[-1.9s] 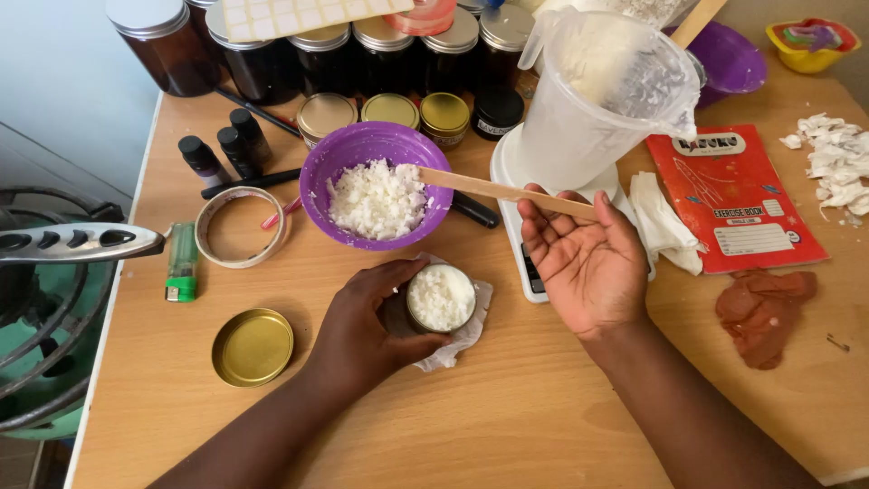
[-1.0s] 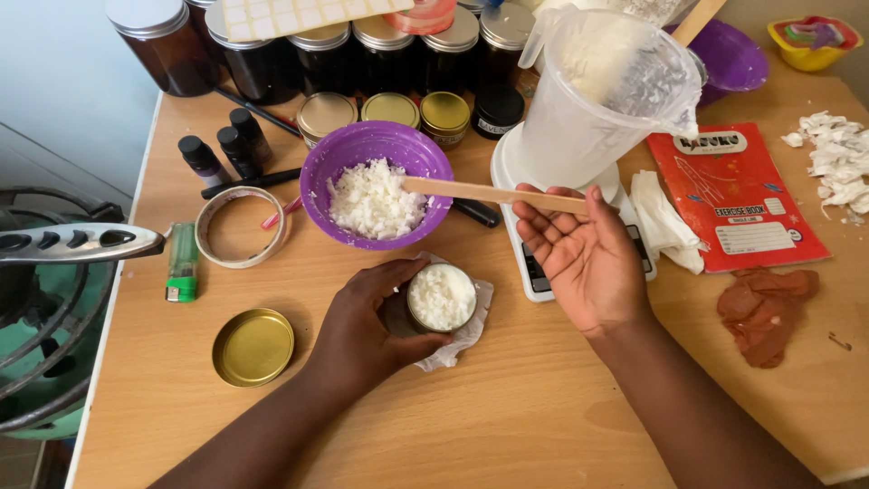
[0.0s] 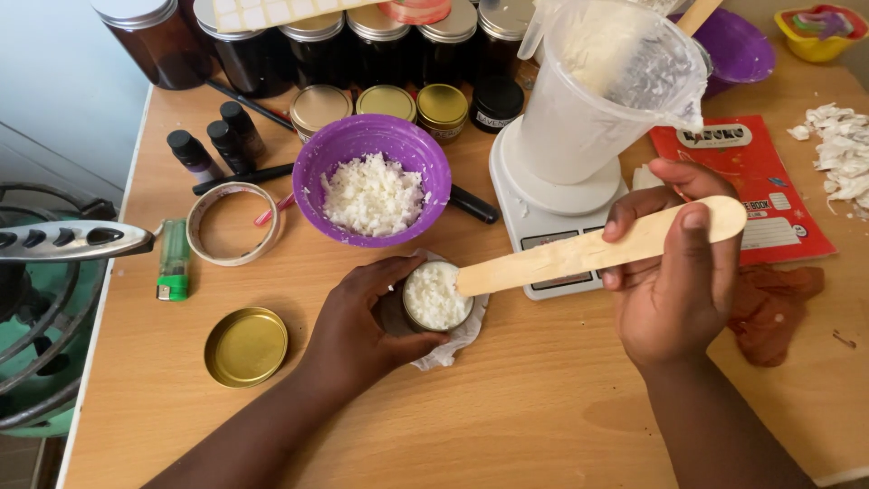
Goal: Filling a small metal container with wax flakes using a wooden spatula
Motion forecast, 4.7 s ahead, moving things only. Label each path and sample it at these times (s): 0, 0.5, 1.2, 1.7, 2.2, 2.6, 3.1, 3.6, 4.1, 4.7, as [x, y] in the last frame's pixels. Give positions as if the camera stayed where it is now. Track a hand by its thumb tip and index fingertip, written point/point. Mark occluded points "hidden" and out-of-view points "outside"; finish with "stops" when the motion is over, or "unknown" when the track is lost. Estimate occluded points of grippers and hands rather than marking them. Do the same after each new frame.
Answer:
flat wooden spatula: [602, 249] [608, 256] [561, 243] [538, 242] [534, 224] [512, 186] [506, 189] [515, 194] [538, 253] [563, 255]
right hand: [695, 208]/[662, 168] [685, 218]/[666, 175] [613, 194]/[602, 177] [592, 191]/[576, 182] [608, 187]/[583, 182] [583, 195]/[567, 180] [612, 195]/[582, 198] [633, 190]/[603, 200] [630, 231]/[612, 239] [657, 222]/[634, 216]

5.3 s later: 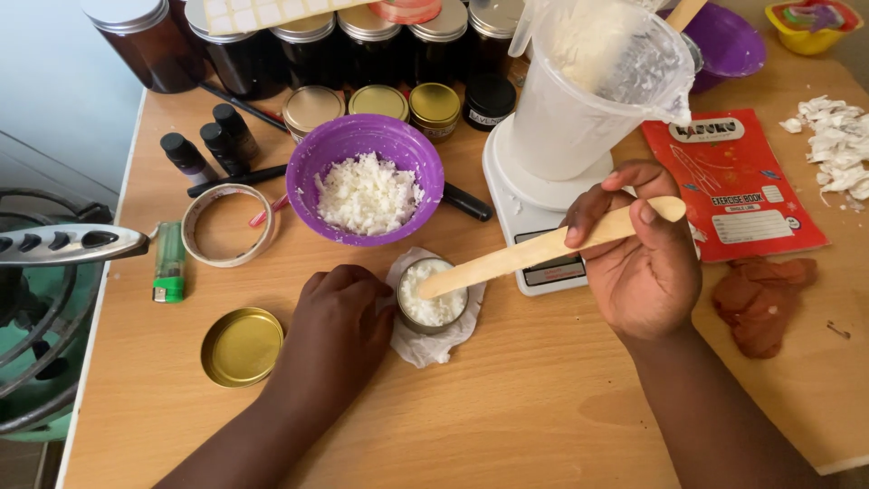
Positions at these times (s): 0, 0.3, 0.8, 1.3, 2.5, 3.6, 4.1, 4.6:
flat wooden spatula: [551, 246] [549, 247] [546, 250] [556, 245] [562, 249] [558, 253] [551, 283] [574, 273]
left hand: [389, 307]/[395, 300] [383, 304]/[390, 303] [378, 250]/[379, 241] [370, 193]/[369, 172] [452, 336]/[404, 262] [453, 334]/[418, 262] stops
right hand: [641, 208]/[611, 190] [637, 210]/[607, 191] [633, 213]/[604, 195] [644, 209]/[615, 187] [585, 246]/[579, 233] [596, 250]/[569, 220] [585, 282]/[545, 221] [608, 274]/[571, 216]

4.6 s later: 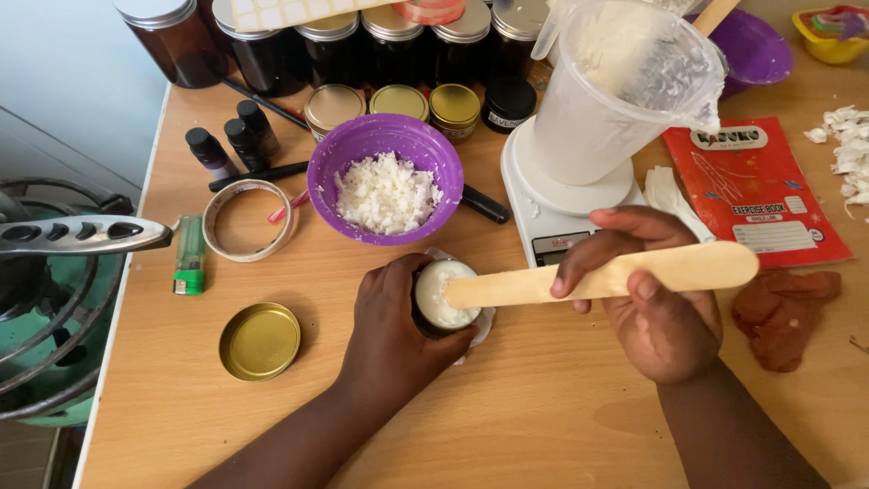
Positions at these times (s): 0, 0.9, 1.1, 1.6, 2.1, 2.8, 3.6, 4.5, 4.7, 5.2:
flat wooden spatula: [602, 278] [586, 292] [583, 282] [594, 282] [595, 264] [601, 241] [618, 251] [546, 245] [556, 240] [533, 198]
left hand: [473, 334]/[433, 262] [476, 332]/[436, 263] [475, 332]/[435, 264] [473, 334]/[435, 265] [468, 334]/[441, 261] [462, 333]/[443, 258] [470, 327]/[439, 261] [470, 324]/[450, 266] stops
right hand: [638, 280]/[599, 221] [629, 293]/[581, 245] [622, 284]/[576, 236] [637, 285]/[588, 231] [640, 271]/[596, 207] [672, 237]/[644, 176] [665, 225]/[679, 174] [597, 211]/[584, 192] [609, 203]/[594, 185] [599, 199]/[580, 183]

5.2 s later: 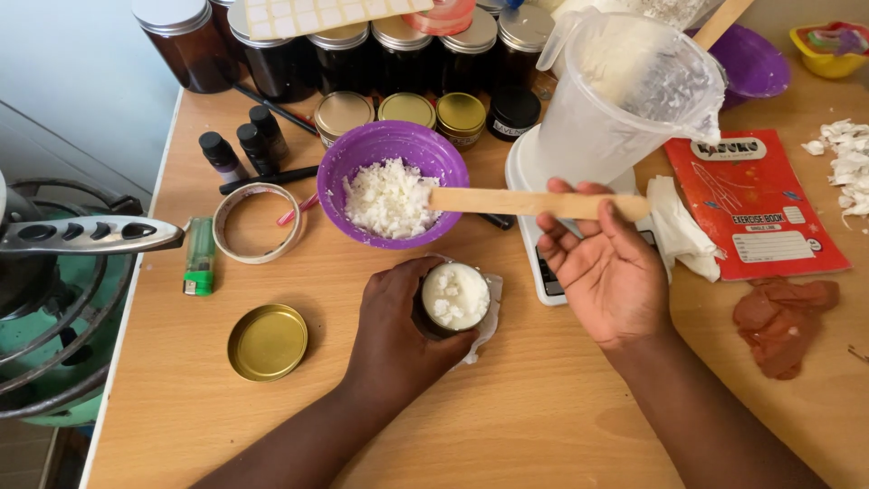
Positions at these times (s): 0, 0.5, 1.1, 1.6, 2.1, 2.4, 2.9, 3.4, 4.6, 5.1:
flat wooden spatula: [539, 204] [531, 205] [592, 253] [591, 266] [588, 255] [580, 280] [586, 274] [609, 260] [614, 257] [600, 251]
right hand: [603, 205]/[585, 189] [630, 205]/[598, 208] [689, 234]/[654, 204] [675, 258]/[645, 231] [673, 249]/[650, 221] [653, 274]/[624, 251] [658, 271]/[633, 247] [706, 235]/[656, 202] [711, 251]/[664, 235] [704, 250]/[647, 241]

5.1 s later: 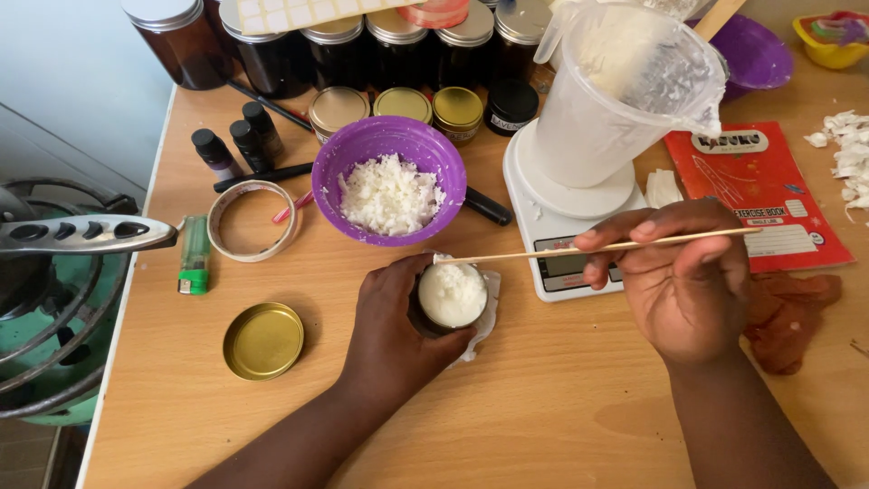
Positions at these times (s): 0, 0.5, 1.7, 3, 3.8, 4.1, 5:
flat wooden spatula: [597, 247] [613, 254] [620, 244] [565, 230] [554, 235] [565, 224] [533, 195]
left hand: [472, 329]/[446, 262] [469, 327]/[446, 258] [471, 327]/[444, 260] [468, 329]/[436, 252] [471, 334]/[447, 246] [469, 336]/[431, 246] [469, 338]/[416, 238]
right hand: [704, 246]/[645, 236] [726, 258]/[646, 247] [707, 225]/[646, 197] [624, 192]/[602, 199] [617, 190]/[596, 198] [633, 189]/[612, 191] [634, 196]/[601, 200]

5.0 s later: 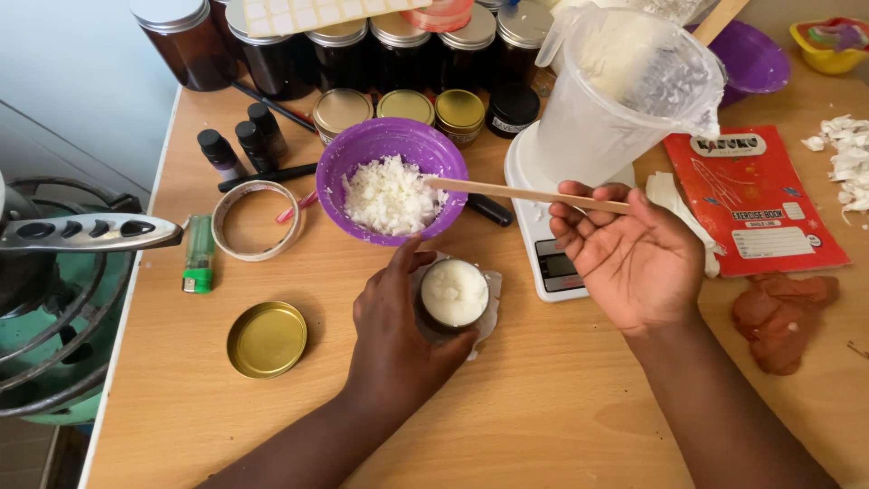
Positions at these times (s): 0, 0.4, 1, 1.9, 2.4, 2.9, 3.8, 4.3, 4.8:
flat wooden spatula: [535, 196] [567, 234] [559, 230] [606, 253] [577, 269] [596, 261] [579, 299] [580, 307] [590, 302]
left hand: [471, 337]/[419, 238] [469, 330]/[428, 264] [472, 330]/[422, 267] [475, 329]/[451, 265] [473, 328]/[423, 267] stops
right hand: [634, 197]/[602, 200] [651, 193]/[622, 192] [629, 205]/[611, 209] [659, 241]/[653, 234] [618, 282]/[598, 270] [673, 259]/[618, 250] [610, 337]/[584, 307] [615, 354]/[585, 320] [614, 337]/[588, 313]

